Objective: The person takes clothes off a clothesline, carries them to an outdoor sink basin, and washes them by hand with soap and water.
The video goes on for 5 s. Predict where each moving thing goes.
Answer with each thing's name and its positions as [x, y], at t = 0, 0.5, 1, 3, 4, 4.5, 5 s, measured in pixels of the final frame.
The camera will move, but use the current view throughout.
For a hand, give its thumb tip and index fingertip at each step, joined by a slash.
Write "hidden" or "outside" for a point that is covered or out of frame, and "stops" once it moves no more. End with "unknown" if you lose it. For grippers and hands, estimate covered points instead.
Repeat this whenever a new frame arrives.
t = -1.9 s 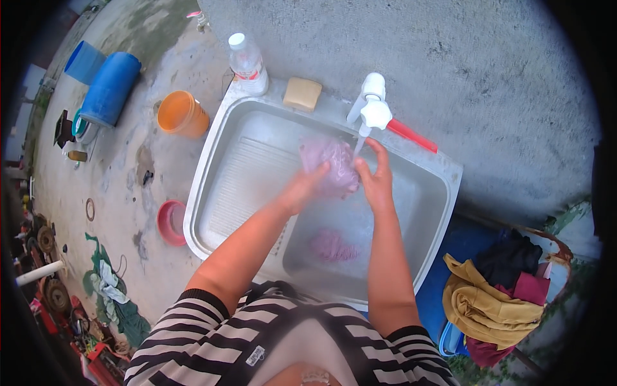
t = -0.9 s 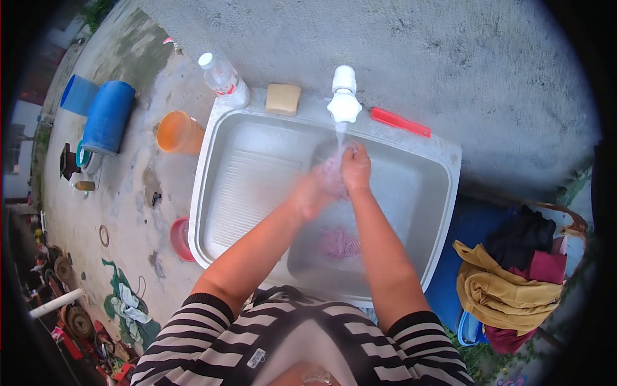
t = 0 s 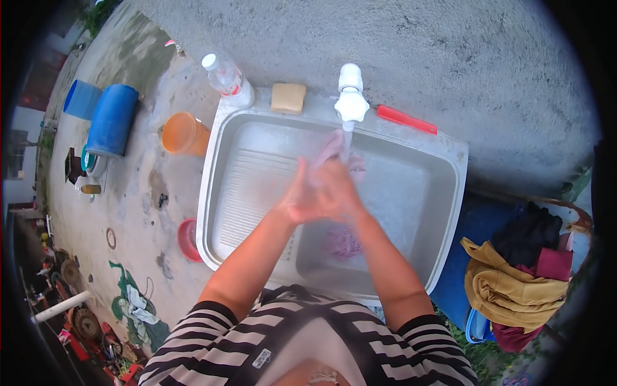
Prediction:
light pink garment: [335, 159] [307, 162] [335, 171] [223, 234] stops
purple striped underwear: [344, 242] [344, 242] [344, 242] [320, 161] [338, 163] [333, 179] [295, 164]
left hand: [300, 153]/[339, 161] [317, 161]/[327, 152] [337, 160]/[326, 159] [319, 168]/[324, 157] [341, 167]/[336, 153] [333, 160]/[349, 160] [314, 149]/[334, 145]
right hand: [318, 190]/[314, 179] [321, 162]/[334, 147] [348, 148]/[336, 151] [320, 155]/[327, 145] [356, 142]/[343, 141] [337, 156]/[339, 146] [309, 180]/[315, 146]

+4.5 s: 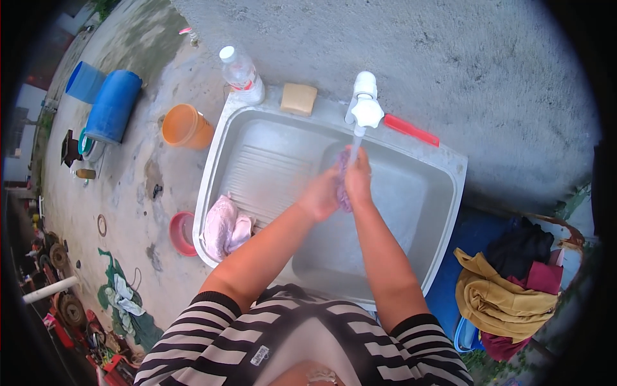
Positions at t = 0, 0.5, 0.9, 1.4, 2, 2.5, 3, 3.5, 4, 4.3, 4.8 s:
purple striped underwear: [344, 180] [320, 164] [354, 176] [327, 168] [327, 245] [328, 242] [322, 255] [198, 336] [158, 369] [165, 383] [219, 365]
white tap knob: [367, 113] [367, 113] [367, 113] [351, 111] [361, 120] stops
left hand: [337, 163]/[352, 164] [320, 150]/[339, 148] [357, 165]/[362, 165] [332, 151]/[347, 156] [326, 222]/[351, 210] [352, 239]/[352, 230] [324, 252]/[328, 236] [177, 319]/[177, 305] [159, 337]/[159, 321] [143, 341]/[133, 325] [146, 278]/[135, 261]
right hand: [341, 159]/[343, 149] [313, 181]/[321, 147] [353, 151]/[348, 144] [360, 131]/[355, 93] [364, 213]/[343, 178] [325, 209]/[323, 207] [345, 210]/[326, 214] [249, 238]/[237, 240] [185, 325]/[174, 311] [203, 306]/[196, 299] [353, 231]/[340, 224]

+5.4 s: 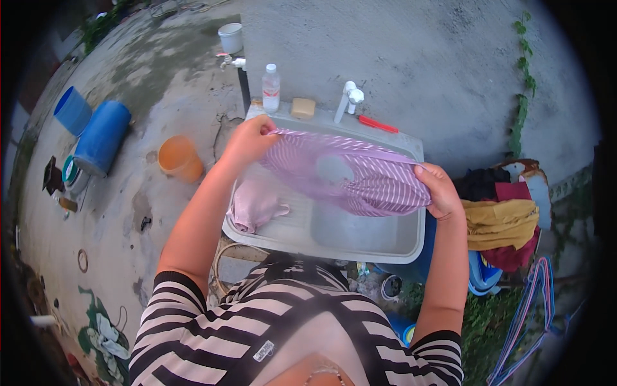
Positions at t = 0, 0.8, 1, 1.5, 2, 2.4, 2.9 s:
purple striped underwear: [349, 174] [415, 223] [432, 231] [400, 227] [384, 217] [408, 224] [391, 215]
left hand: [278, 137]/[273, 131] [377, 234]/[374, 240] [380, 237]/[377, 240] [374, 178]/[378, 168] [369, 146]/[369, 154] [378, 162]/[379, 158] [391, 163]/[392, 170]
right hand: [409, 173]/[400, 179] [455, 211]/[438, 196] [473, 229]/[458, 213] [446, 258]/[446, 253] [429, 259]/[435, 252] [470, 240]/[466, 233] [445, 261]/[448, 255]

